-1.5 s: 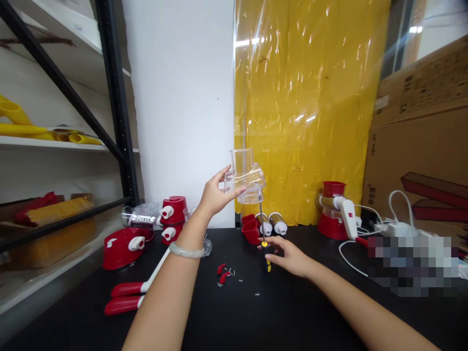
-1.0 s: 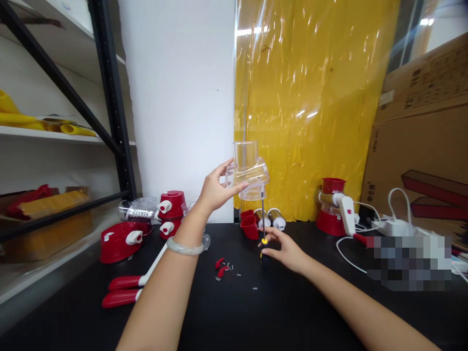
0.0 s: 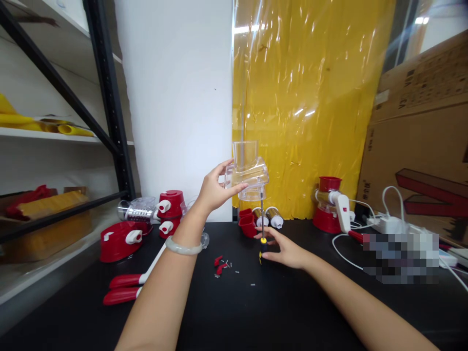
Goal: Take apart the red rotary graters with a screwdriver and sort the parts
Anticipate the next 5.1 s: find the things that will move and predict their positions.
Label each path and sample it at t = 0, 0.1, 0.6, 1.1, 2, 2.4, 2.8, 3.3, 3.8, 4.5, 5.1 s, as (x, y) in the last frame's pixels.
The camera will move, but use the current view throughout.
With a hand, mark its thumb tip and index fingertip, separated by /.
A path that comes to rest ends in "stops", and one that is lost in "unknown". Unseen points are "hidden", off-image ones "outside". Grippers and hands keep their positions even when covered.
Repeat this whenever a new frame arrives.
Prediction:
right hand: (261, 256)/(257, 232) (261, 257)/(256, 233) (259, 264)/(255, 241) (256, 268)/(251, 252) (258, 267)/(252, 239) (256, 266)/(248, 238) (257, 267)/(248, 241) (258, 268)/(250, 241) (259, 270)/(252, 238) (257, 263)/(252, 234) (257, 263)/(249, 238)

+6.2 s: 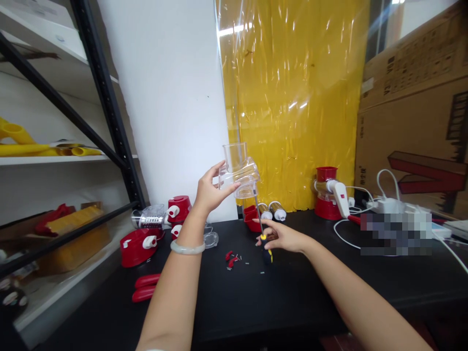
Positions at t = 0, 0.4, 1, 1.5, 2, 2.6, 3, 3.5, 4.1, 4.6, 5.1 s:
right hand: (263, 252)/(253, 223) (263, 253)/(252, 225) (263, 254)/(256, 217) (266, 253)/(253, 227) (265, 256)/(257, 239) (263, 260)/(254, 233) (262, 256)/(252, 238) (261, 257)/(253, 241) (263, 257)/(251, 236) stops

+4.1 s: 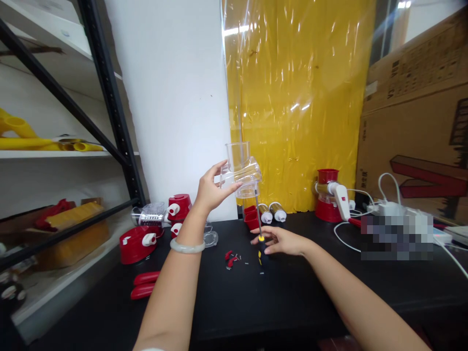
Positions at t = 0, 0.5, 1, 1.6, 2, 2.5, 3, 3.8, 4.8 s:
clear plastic grater housing: (241, 174) (241, 174) (241, 173) (242, 173) (241, 173) (241, 172) (241, 172) (240, 172) (238, 215)
yellow and black screwdriver: (261, 238) (261, 239) (261, 239) (262, 239) (262, 239) (262, 240) (262, 240) (261, 241) (272, 219)
left hand: (240, 185)/(229, 162) (241, 185)/(229, 162) (239, 185)/(229, 162) (240, 186)/(229, 163) (241, 186)/(229, 163) (240, 186)/(229, 162) (240, 185)/(229, 162) (239, 184)/(227, 162) (241, 227)/(227, 211)
right hand: (264, 257)/(251, 236) (261, 258)/(254, 234) (262, 258)/(252, 234) (260, 261)/(252, 236) (263, 262)/(253, 237) (265, 264)/(251, 234) (264, 260)/(250, 238) (262, 264)/(253, 250) (264, 221)/(267, 223)

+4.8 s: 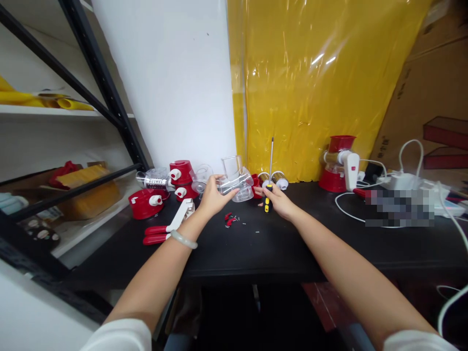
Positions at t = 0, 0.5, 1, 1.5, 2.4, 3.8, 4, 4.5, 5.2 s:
clear plastic grater housing: (235, 181) (225, 143) (225, 127) (232, 130) (237, 133) stops
yellow and black screwdriver: (269, 186) (266, 188) (259, 192) (259, 193) (256, 196) (256, 200) stops
left hand: (237, 193)/(224, 177) (227, 150)/(211, 139) (225, 135)/(211, 122) (231, 138)/(216, 123) (235, 143)/(220, 122) stops
right hand: (261, 189)/(264, 190) (260, 190)/(265, 195) (253, 196)/(256, 202) (254, 196)/(257, 202) (251, 199)/(254, 205) (254, 216)/(249, 195) stops

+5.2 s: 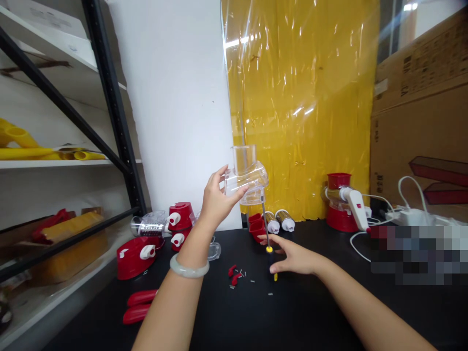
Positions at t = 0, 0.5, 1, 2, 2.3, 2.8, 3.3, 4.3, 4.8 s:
clear plastic grater housing: (247, 178) (247, 178) (247, 178) (219, 188) (239, 212) (242, 221) (243, 224) (242, 229) (243, 230)
yellow and black screwdriver: (268, 249) (269, 249) (271, 250) (295, 210) (285, 218) (281, 231) (277, 235) (271, 237) (265, 241)
left hand: (245, 189)/(229, 167) (245, 189)/(229, 167) (245, 189)/(229, 167) (228, 202)/(211, 191) (239, 222)/(225, 214) (247, 231)/(231, 229) (248, 230)/(232, 231) (248, 230)/(237, 236) (252, 232)/(237, 238)
right hand: (270, 273)/(259, 240) (269, 267)/(258, 239) (268, 272)/(260, 239) (289, 211)/(288, 209) (269, 225)/(276, 219) (263, 246)/(268, 220) (260, 251)/(270, 221) (262, 249)/(267, 221) (264, 249)/(266, 220)

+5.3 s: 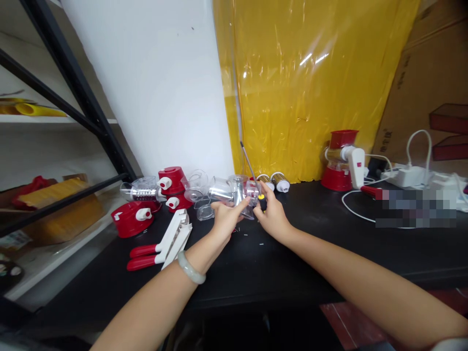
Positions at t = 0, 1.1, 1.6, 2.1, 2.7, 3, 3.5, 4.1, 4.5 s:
clear plastic grater housing: (233, 193) (236, 190) (231, 183) (252, 175) (241, 177) (204, 167) (195, 172) (194, 175) (199, 176)
yellow and black screwdriver: (260, 196) (266, 192) (270, 188) (278, 187) (274, 185) (266, 194) (264, 210) (263, 211) (262, 213)
right hand: (256, 206)/(259, 179) (255, 204)/(258, 184) (256, 199)/(258, 180) (264, 192)/(266, 191) (268, 185)/(263, 187) (263, 196)/(265, 205) (262, 213)/(267, 220) (261, 214)/(265, 223) (259, 216)/(263, 225)

